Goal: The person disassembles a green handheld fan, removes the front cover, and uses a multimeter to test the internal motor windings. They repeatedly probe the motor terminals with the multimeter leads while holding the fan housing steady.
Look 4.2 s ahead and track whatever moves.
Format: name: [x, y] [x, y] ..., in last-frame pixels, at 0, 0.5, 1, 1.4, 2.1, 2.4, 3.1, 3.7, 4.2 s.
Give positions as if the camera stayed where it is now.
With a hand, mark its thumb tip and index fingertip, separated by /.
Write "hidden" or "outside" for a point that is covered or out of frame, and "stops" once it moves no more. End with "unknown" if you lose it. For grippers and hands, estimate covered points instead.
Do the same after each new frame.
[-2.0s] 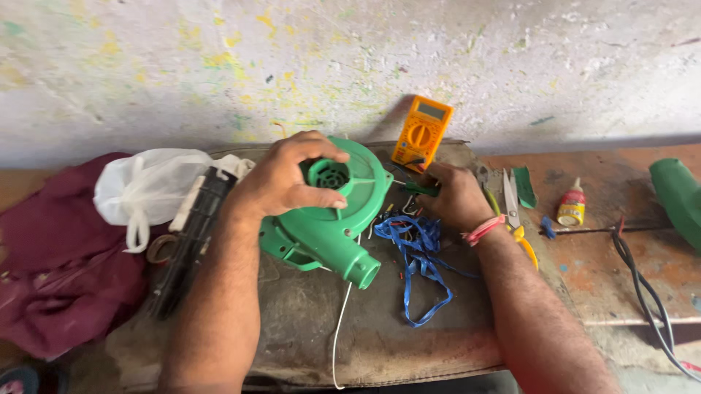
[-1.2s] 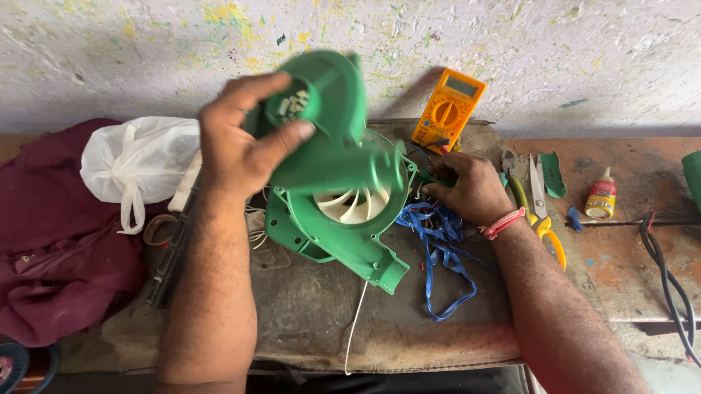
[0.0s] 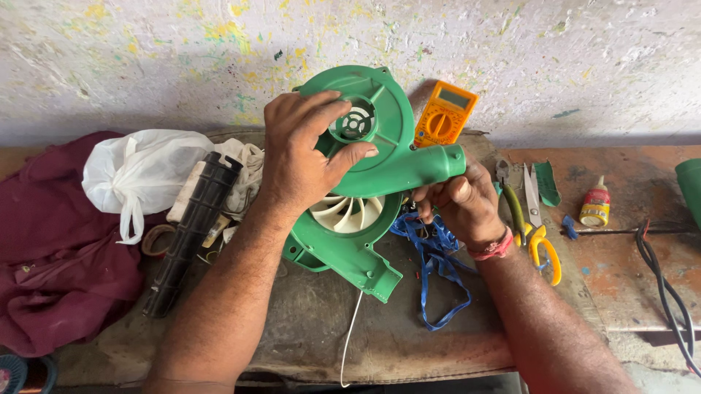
green blower front cover: [367, 137] [397, 147] [522, 160] [528, 202] [509, 203] stops
green blower housing: [342, 232] [342, 232] [336, 230] [332, 229] [333, 220] [328, 220] [335, 216] stops
white fan impeller: [346, 208] [346, 208] [346, 208] [346, 208] [346, 208] [346, 208] [345, 189] [337, 189] [333, 186]
left hand: [375, 152]/[350, 105] [355, 151]/[340, 95] [347, 178]/[346, 159] [343, 156]/[329, 161] [316, 141]/[331, 134] stops
right hand: [467, 185]/[429, 163] [500, 164]/[463, 148] [642, 187]/[601, 184] [627, 217]/[596, 206] [448, 205]/[453, 173] [376, 161]/[365, 135] [455, 150]/[432, 155] [423, 173]/[397, 167] [383, 186]/[362, 146]

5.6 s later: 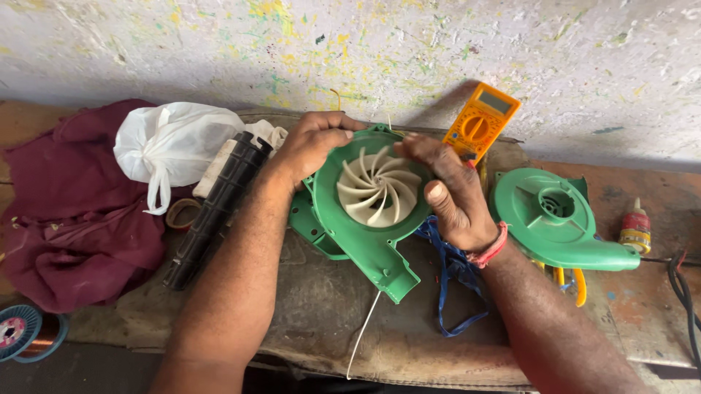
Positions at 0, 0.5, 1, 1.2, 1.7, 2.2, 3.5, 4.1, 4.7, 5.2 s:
green blower housing: [364, 213] [367, 216] [362, 216] [366, 215] [366, 218] [364, 219] [367, 218] [366, 220] [370, 230] [370, 230]
green-handled screwdriver: [454, 202] [454, 202] [454, 202] [454, 202] [454, 202] hidden hidden [458, 148] [456, 142] [474, 149]
left hand: [349, 136]/[364, 133] [351, 138]/[365, 134] [348, 138]/[363, 134] [352, 137]/[366, 134] [350, 138]/[364, 135] [350, 138]/[364, 136] [354, 137]/[366, 135] [360, 130]/[363, 130] [336, 104]/[340, 101] [491, 70]/[500, 76]
right hand: [434, 190]/[413, 144] [482, 167]/[455, 155] [489, 168]/[459, 170] [455, 184]/[432, 155] [476, 170]/[446, 153] [464, 173]/[433, 157] [450, 196]/[450, 179] [464, 164]/[457, 149] [454, 154]/[454, 140] [473, 152]/[476, 129]

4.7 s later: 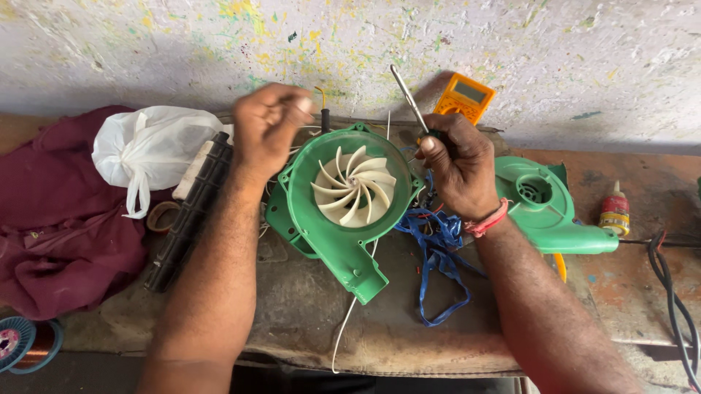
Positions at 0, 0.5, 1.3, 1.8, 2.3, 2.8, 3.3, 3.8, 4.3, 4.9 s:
white fan impeller: [354, 187] [354, 187] [354, 187] [354, 187] [354, 187] [354, 187] [354, 187] [366, 178] stops
green-handled screwdriver: [425, 129] [438, 134] [452, 123] [441, 127] [436, 131] [441, 132] [444, 109] [432, 121] [489, 139] [474, 144]
left hand: [304, 99]/[308, 96] [449, 54]/[460, 61] [396, 105]/[406, 100] [393, 112]/[396, 111] [391, 111]/[387, 108] [415, 128]/[405, 123] [391, 195]/[368, 123] [382, 209]/[361, 134] [374, 202]/[357, 134] [373, 204]/[359, 135]
right hand: [423, 141]/[423, 127] [437, 137]/[439, 114] [441, 127]/[452, 107] [431, 135]/[444, 119] [427, 139]/[441, 124] [424, 140]/[438, 125] [447, 124]/[449, 100] [432, 133]/[431, 112] [482, 165]/[448, 150] [449, 166]/[446, 155]

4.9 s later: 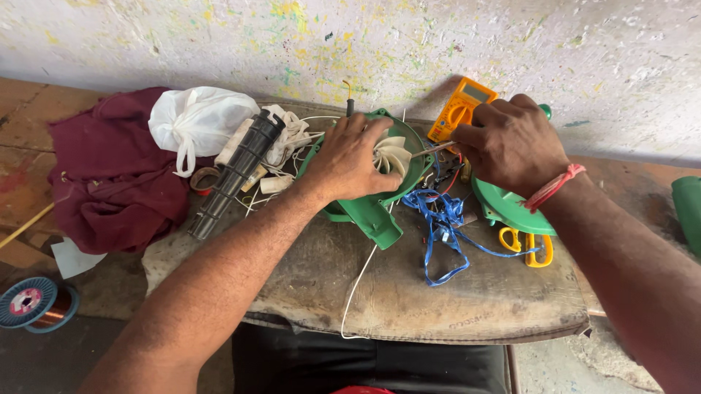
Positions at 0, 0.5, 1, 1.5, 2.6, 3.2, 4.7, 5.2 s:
white fan impeller: [389, 156] [388, 156] [388, 154] [390, 158] [387, 156] [371, 161] stops
green-handled screwdriver: [482, 134] [478, 143] [520, 113] [528, 224] [471, 178] [537, 184] [486, 142] [487, 150]
small yellow screwdriver: [466, 170] [466, 170] [466, 170] [466, 170] [466, 162] [480, 144] [296, 153] [303, 153]
left hand: [392, 182]/[384, 123] [391, 180]/[379, 128] [390, 180]/[371, 131] [392, 181]/[373, 134] [394, 179]/[375, 132] [395, 143]/[386, 109] [303, 154]/[305, 150] [304, 155]/[302, 149]
right hand: [461, 151]/[458, 141] [459, 153]/[468, 150] [494, 132]/[505, 125] [512, 232]/[518, 200] [463, 174]/[466, 168] [507, 161]/[521, 165] [469, 154]/[452, 151] [463, 158]/[459, 155]

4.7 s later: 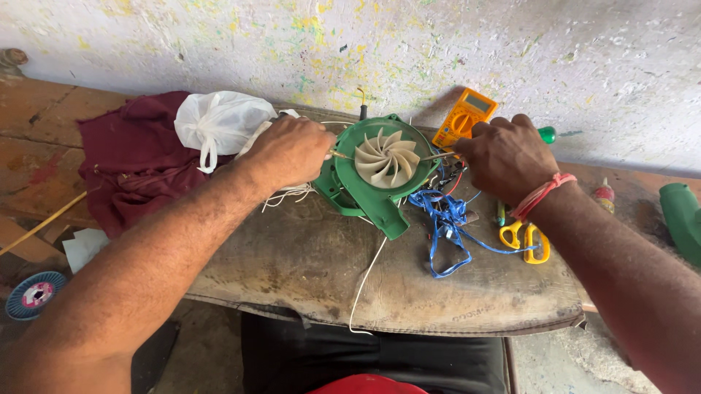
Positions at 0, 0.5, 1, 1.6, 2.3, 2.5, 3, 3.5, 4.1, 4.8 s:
green-handled screwdriver: [493, 146] [494, 153] [495, 148] [490, 156] [487, 158] [488, 158] [487, 158] [437, 166] [473, 148] [490, 150]
left hand: [320, 152]/[321, 149] [321, 153]/[319, 148] [339, 160]/[322, 156] [334, 162]/[317, 158] [331, 161]/[317, 156] [331, 160]/[317, 156] [334, 161]/[315, 158] [332, 161]/[313, 152] [337, 157]/[323, 153] [338, 158]/[318, 156]
right hand: [478, 156]/[461, 153] [472, 159]/[468, 157] [464, 163]/[463, 159] [453, 165]/[463, 163] [451, 166]/[461, 165] [450, 166]/[462, 165] [450, 166]/[463, 164] [396, 174]/[419, 150] [441, 157]/[456, 139] [458, 165]/[459, 168]

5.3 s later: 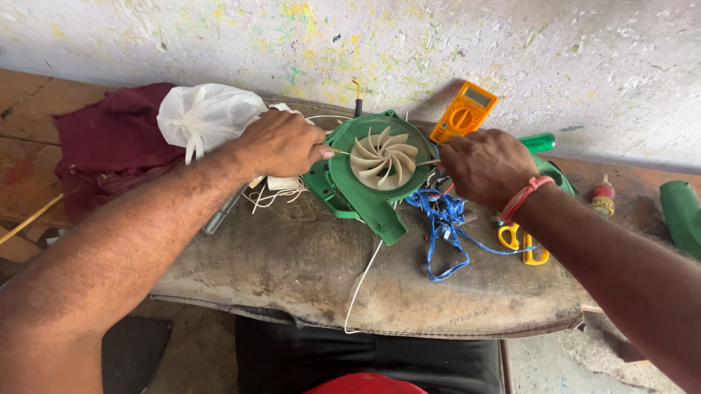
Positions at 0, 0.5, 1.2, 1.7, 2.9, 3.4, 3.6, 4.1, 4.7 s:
green-handled screwdriver: [491, 151] [489, 161] [489, 156] [437, 169] [500, 162] [492, 154] [493, 150] [490, 152] [485, 159]
left hand: [331, 155]/[310, 154] [330, 156]/[309, 153] [333, 155]/[311, 153] [334, 155]/[307, 150] [329, 150]/[318, 143] [332, 151]/[320, 145] [339, 152]/[325, 139] [334, 148]/[311, 144] [326, 146]/[308, 149]
right hand: [448, 166]/[458, 162] [447, 169]/[460, 169] [444, 169]/[459, 169] [400, 174]/[413, 149] [473, 171]/[467, 171] [461, 167]/[459, 170] [456, 169]/[458, 167] [449, 172]/[458, 165] [448, 167]/[452, 164]

